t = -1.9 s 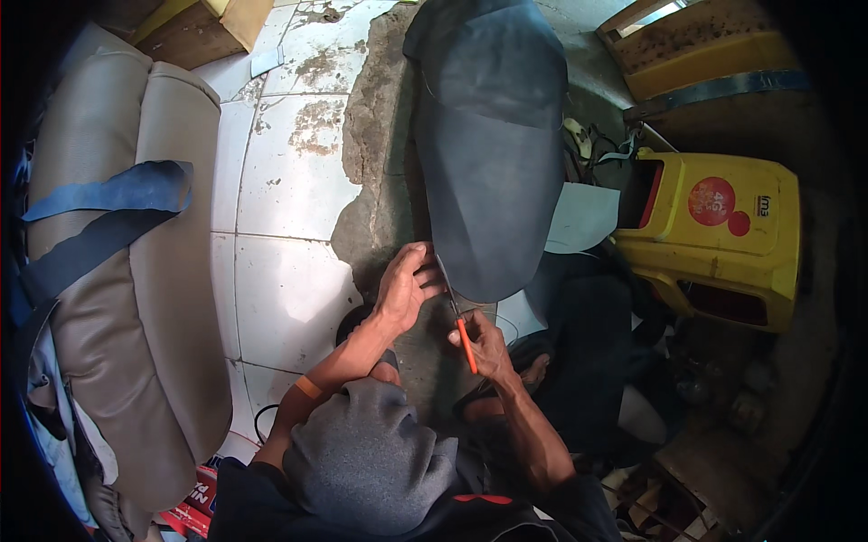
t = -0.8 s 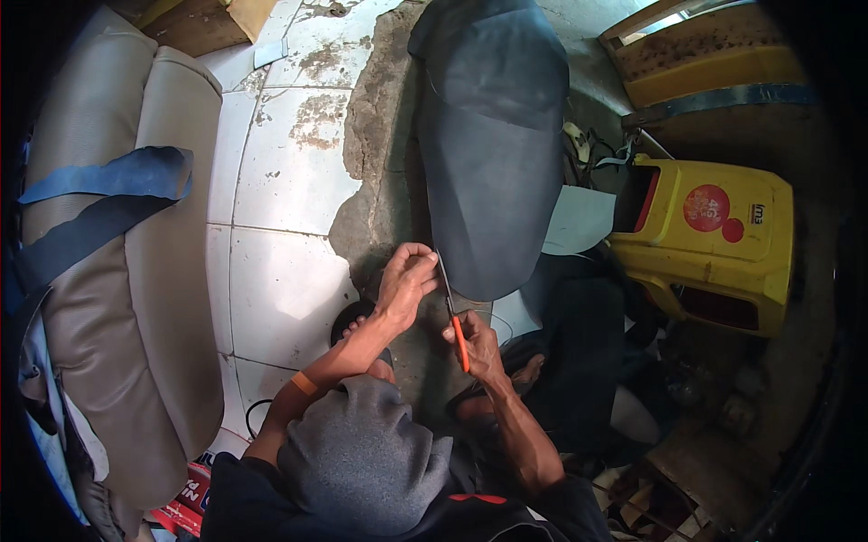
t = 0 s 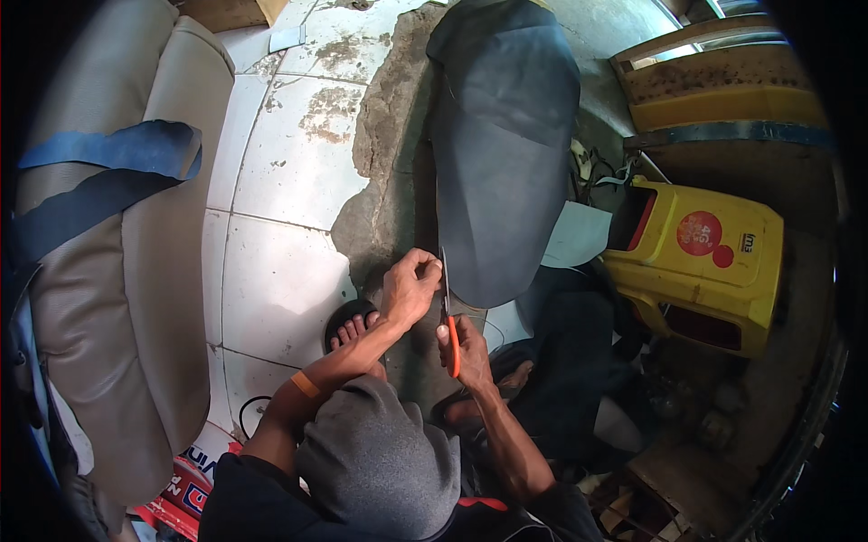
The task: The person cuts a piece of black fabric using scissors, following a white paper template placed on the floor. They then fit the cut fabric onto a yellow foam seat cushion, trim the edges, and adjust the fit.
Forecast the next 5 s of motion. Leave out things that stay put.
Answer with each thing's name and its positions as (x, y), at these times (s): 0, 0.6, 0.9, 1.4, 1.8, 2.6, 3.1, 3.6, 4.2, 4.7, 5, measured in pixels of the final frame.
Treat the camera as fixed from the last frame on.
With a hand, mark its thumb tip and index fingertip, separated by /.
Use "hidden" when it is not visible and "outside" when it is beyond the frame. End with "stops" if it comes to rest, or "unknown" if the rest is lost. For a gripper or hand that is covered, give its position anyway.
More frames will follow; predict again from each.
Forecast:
orange-handled scissors: (450, 321) (450, 303) (452, 299) (453, 281) (452, 266) (454, 261) (527, 451) hidden hidden hidden hidden
large black vinyl sheet: (572, 359) (572, 359) (572, 359) (572, 359) (572, 359) (572, 359) (572, 359) (558, 369) (692, 373) (637, 115) (429, 218)
left hand: (437, 261)/(435, 266) (436, 263)/(436, 266) (436, 265)/(436, 267) (436, 270)/(436, 272) (437, 270)/(435, 272) (419, 268)/(419, 265) (447, 262)/(438, 259) (363, 170)/(357, 171) (758, 392)/(806, 332) unknown
right hand: (436, 325)/(444, 333) (439, 304)/(443, 320) (439, 301)/(446, 319) (445, 279)/(444, 301) (447, 265)/(444, 287) (439, 272)/(447, 274) (519, 451)/(533, 451) (540, 436)/(561, 436) (797, 389)/(815, 374) (700, 349)/(741, 304) (513, 360)/(530, 323)

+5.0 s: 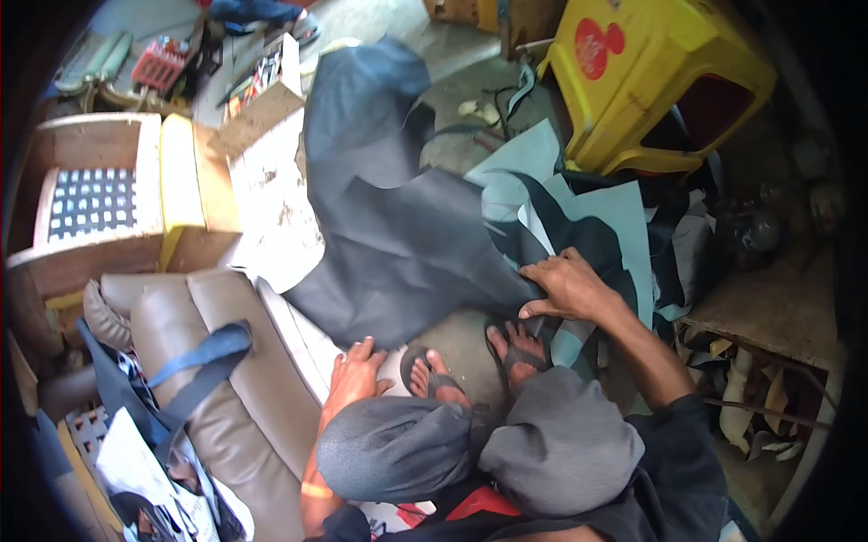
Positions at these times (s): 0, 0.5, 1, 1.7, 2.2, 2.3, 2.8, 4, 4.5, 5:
large black vinyl sheet: (407, 264) (411, 270) (345, 336) (205, 358) (233, 384) (237, 371) (214, 334) (324, 326) (333, 320) (325, 324)
black vinyl offcut with printed white backing: hidden hidden (600, 267) (757, 212) (579, 159) (501, 250) (434, 334) (415, 319) (415, 319) (391, 316)
long pointed black vinyl strip: hidden hidden hidden hidden hidden hidden (634, 204) (491, 222) (496, 213) (496, 213)
triangular black vinyl offcut with pale backing: hidden hidden hidden hidden hidden hidden hidden (556, 302) (568, 309) (678, 232)
left hand: (389, 370)/(386, 340) (486, 332)/(490, 287) (217, 380)/(212, 349) (426, 364)/(409, 298) (213, 355)/(161, 287) (231, 363)/(176, 285) (365, 351)/(356, 344) (394, 297)/(374, 271) (416, 373)/(397, 341) (345, 350)/(332, 349)
right hand: (534, 319)/(533, 277) (497, 328)/(491, 315) (620, 254)/(659, 229) (815, 160)/(816, 149) (573, 236)/(567, 224) (484, 317)/(478, 300) (629, 205)/(645, 194) (542, 190)/(544, 176) (558, 308)/(567, 276) (728, 204)/(733, 199)

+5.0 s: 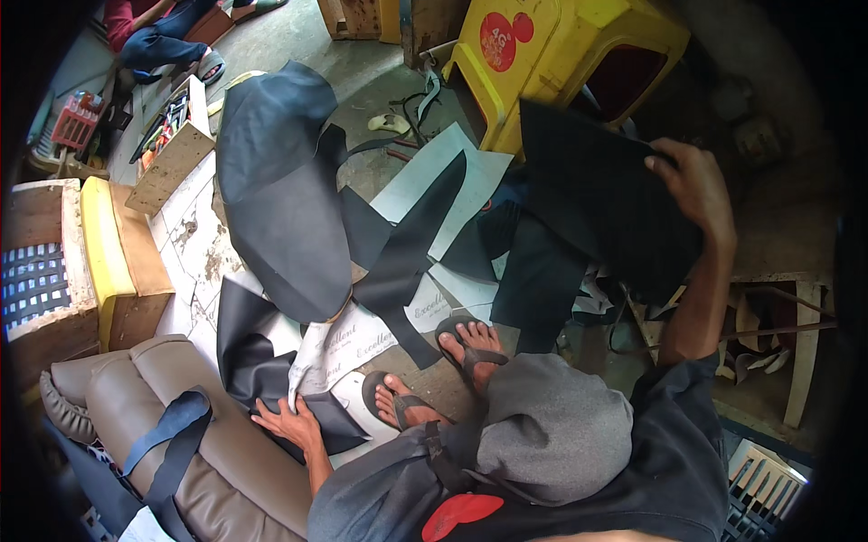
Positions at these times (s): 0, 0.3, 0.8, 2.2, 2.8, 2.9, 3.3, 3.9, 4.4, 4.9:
large black vinyl sheet: (269, 377) (263, 390) (304, 431) (302, 396) stops
black vinyl offcut with printed white backing: (332, 352) (328, 365) (356, 399) hidden hidden hidden hidden hidden hidden hidden
triangular black vinyl offcut with pale backing: (604, 196) (580, 184) (579, 238) hidden hidden hidden hidden hidden hidden hidden
long black and white vinyl offcut: hidden hidden hidden (403, 335) (314, 380) (312, 389) (307, 381) (313, 382) (307, 384) (303, 386)
bunch of pale vinyl scraps: hidden hidden hidden (482, 276) (559, 226) (571, 221) (544, 210) stops
left hand: (296, 398)/(284, 401) (307, 435)/(294, 434) (401, 421)/(381, 403) (363, 403)/(358, 380) (254, 457)/(254, 448) (256, 464)/(252, 456) (256, 456)/(247, 443) (267, 467)/(248, 440) (310, 437)/(290, 406) (252, 475)/(237, 459)
right hand: (650, 158)/(653, 153) (572, 219)/(577, 190) (496, 287)/(503, 243) (467, 382)/(433, 334) (608, 206)/(614, 192) (621, 198)/(629, 183) (409, 343)/(402, 304) (409, 322)/(413, 320) (368, 338)/(364, 288) (497, 299)/(502, 291)

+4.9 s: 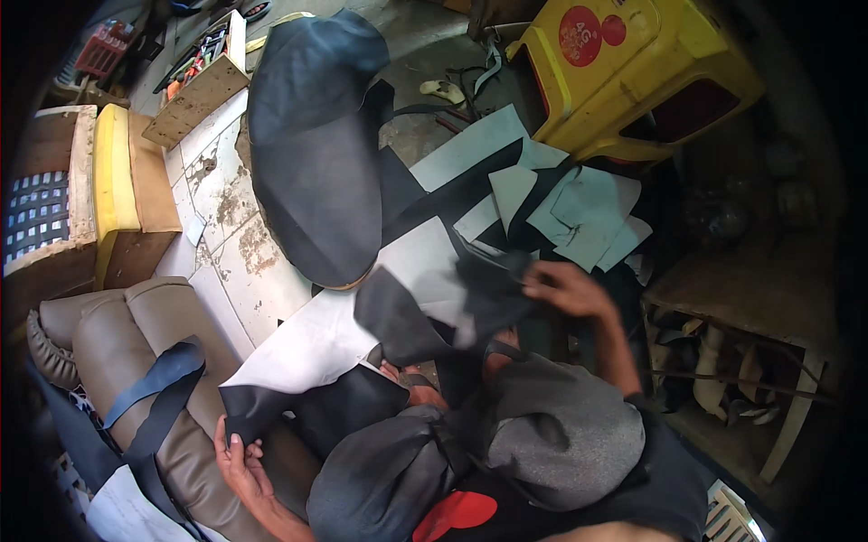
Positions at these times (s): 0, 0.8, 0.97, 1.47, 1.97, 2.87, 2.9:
pale gray vinyl piece: hidden hidden hidden hidden (404, 362) (548, 205) (540, 199)
left hand: (243, 433)/(229, 412) (399, 388)/(384, 347) (397, 381)/(396, 363) (404, 359)/(398, 333) (376, 396)/(376, 385) (482, 320)/(446, 227) (499, 318)/(462, 216)
right hand: (532, 296)/(537, 288) (437, 396)/(411, 381) (455, 366)/(429, 342) (555, 262)/(546, 221) (486, 270)/(482, 242) (639, 138)/(628, 119) (623, 130)/(614, 106)

